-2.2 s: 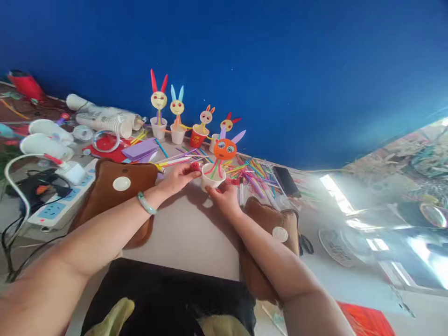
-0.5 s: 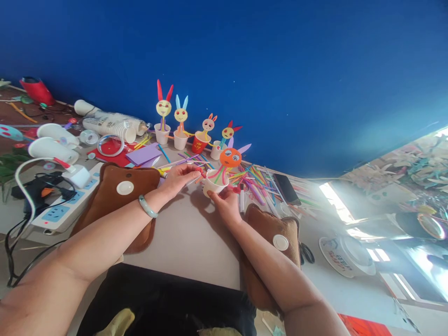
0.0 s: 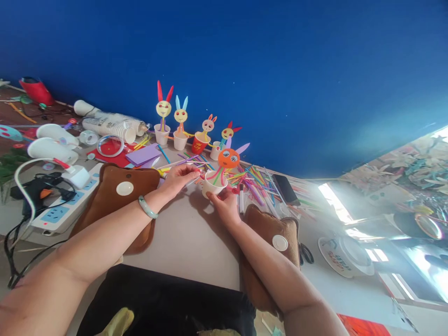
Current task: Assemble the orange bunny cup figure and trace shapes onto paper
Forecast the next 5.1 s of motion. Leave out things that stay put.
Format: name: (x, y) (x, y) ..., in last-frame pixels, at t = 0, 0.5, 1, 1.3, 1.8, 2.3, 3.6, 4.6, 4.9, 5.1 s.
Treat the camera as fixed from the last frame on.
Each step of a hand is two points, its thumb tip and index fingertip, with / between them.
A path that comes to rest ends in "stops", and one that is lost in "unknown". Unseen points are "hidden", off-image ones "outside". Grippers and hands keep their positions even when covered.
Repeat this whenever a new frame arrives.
left hand: (201, 173)/(199, 173) (201, 173)/(201, 174) (202, 175)/(199, 176) (201, 177)/(199, 179) (201, 176)/(199, 176) (203, 179)/(200, 176) (200, 174)/(198, 173) (202, 174)/(198, 173) (202, 178)/(202, 171) (203, 183)/(205, 172)
right hand: (207, 192)/(210, 182) (207, 192)/(208, 184) (206, 194)/(207, 187) (205, 195)/(204, 189) (206, 193)/(208, 187) (207, 193)/(208, 185) (207, 193)/(207, 186) (207, 192)/(206, 187) (208, 191)/(209, 186) (208, 191)/(209, 185)

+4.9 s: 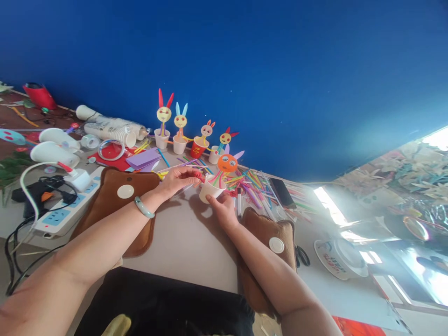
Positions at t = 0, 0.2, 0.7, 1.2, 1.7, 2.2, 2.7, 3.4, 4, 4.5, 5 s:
orange bunny paper cup figure: (220, 175) (220, 175) (221, 175) (223, 174) (223, 174) (223, 174) (233, 174) (222, 175) (202, 164) (202, 166) (205, 168)
left hand: (201, 181)/(201, 174) (202, 186)/(204, 176) (204, 188)/(197, 189) (204, 186)/(196, 193) (202, 193)/(198, 190) (202, 190)/(199, 191) (203, 187)/(197, 193) (206, 204)/(212, 190) (203, 183)/(204, 180) (203, 183)/(203, 180) (205, 189)/(204, 182)
right hand: (207, 194)/(207, 189) (207, 194)/(208, 188) (207, 193)/(209, 186) (209, 193)/(211, 188) (208, 193)/(211, 190) (208, 192)/(211, 189) (217, 187)/(219, 187) (206, 195)/(209, 192) (212, 195)/(217, 179) (429, 136)/(376, 120) (306, 169)/(320, 155)

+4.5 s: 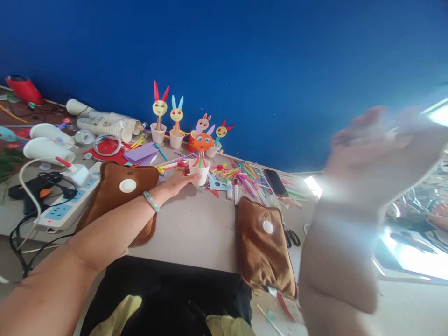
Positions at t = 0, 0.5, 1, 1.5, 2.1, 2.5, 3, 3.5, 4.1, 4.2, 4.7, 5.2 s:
orange bunny paper cup figure: (201, 158) (204, 160) (211, 168) (212, 172) (213, 173) (213, 174) (214, 175) (212, 175) (209, 174) (208, 174) (207, 168) (213, 171)
left hand: (202, 174)/(202, 172) (204, 179)/(203, 174) (209, 190)/(209, 179) (209, 190)/(208, 185) (210, 187)/(209, 180) (211, 187)/(209, 182) (208, 189)/(209, 181) (208, 191)/(207, 184) (205, 191)/(210, 176) (204, 190)/(209, 175) (204, 185)/(208, 174) (208, 188)/(207, 184)
right hand: (404, 121)/(361, 108) (299, 156)/(312, 142) (213, 168)/(210, 164) (210, 171)/(213, 168) (208, 172)/(213, 173) (208, 173)/(212, 173) (210, 176)/(213, 172) (210, 176)/(212, 174) (212, 179)/(214, 173) (218, 176)/(216, 167) (222, 173)/(217, 164) (209, 171)/(210, 171)

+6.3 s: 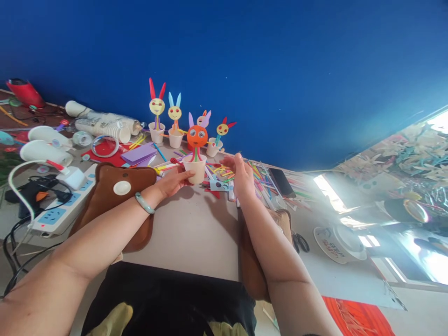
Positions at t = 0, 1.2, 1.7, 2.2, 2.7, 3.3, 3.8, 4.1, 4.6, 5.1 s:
orange bunny paper cup figure: (196, 153) (196, 152) (197, 154) (198, 156) (196, 153) (199, 155) (200, 155) (203, 157) (219, 151) (229, 149)
left hand: (197, 171)/(200, 166) (196, 170)/(199, 166) (198, 172)/(200, 166) (199, 174)/(202, 169) (197, 171)/(200, 168) (199, 176)/(203, 169) (200, 175)/(202, 172) (201, 178)/(202, 176) (196, 170)/(195, 165) (197, 169)/(195, 167)
right hand: (236, 152)/(222, 158) (213, 166)/(212, 165) (210, 169)/(212, 164) (221, 165)/(238, 148) (221, 171)/(247, 148) (211, 166)/(211, 167) (196, 182)/(199, 172) (193, 184)/(195, 176) (203, 174)/(207, 169) (207, 170)/(216, 166)

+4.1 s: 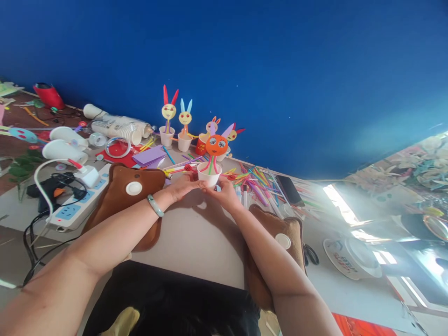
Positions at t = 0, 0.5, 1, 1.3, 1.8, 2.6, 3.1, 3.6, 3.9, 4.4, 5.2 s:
orange bunny paper cup figure: (212, 161) (228, 156) (239, 155) (233, 154) (231, 155) (233, 154) (221, 158) (218, 160) stops
left hand: (210, 183)/(211, 180) (205, 175)/(204, 169) (206, 173)/(204, 172) (206, 174)/(204, 173) (199, 165)/(203, 175) (205, 171)/(204, 171) (203, 168)/(203, 169) (202, 166)/(198, 169) (202, 166)/(198, 169) stops
right hand: (202, 188)/(203, 180) (211, 178)/(215, 173) (216, 174)/(224, 171) (213, 177)/(221, 173) (213, 176)/(220, 172) (212, 177)/(219, 174) (206, 183)/(211, 175) (204, 184)/(210, 177) stops

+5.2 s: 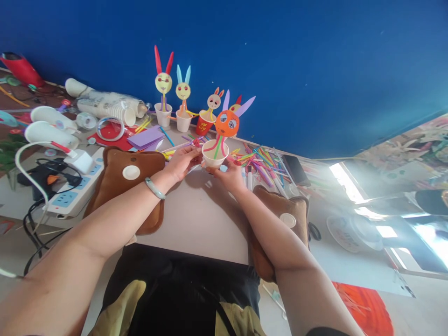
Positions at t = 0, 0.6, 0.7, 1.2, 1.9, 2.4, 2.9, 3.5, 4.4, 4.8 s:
orange bunny paper cup figure: (221, 140) (220, 141) (219, 141) (225, 137) (221, 139) (221, 139) (228, 136) (211, 134) (214, 139) (214, 141)
left hand: (206, 147)/(201, 153) (205, 148)/(203, 154) (205, 147)/(201, 154) (207, 148)/(204, 153) (206, 146)/(202, 150) (206, 146)/(201, 151) (208, 155)/(209, 149) (211, 156)/(211, 150) (217, 162)/(215, 158) (216, 164)/(215, 158)
right hand: (208, 166)/(212, 161) (208, 167)/(212, 163) (207, 167)/(212, 162) (208, 164)/(213, 158) (207, 165)/(211, 160) (206, 166)/(210, 161) (208, 164)/(213, 159) (220, 154)/(215, 154) (223, 153)/(219, 157) (224, 154)/(221, 159)

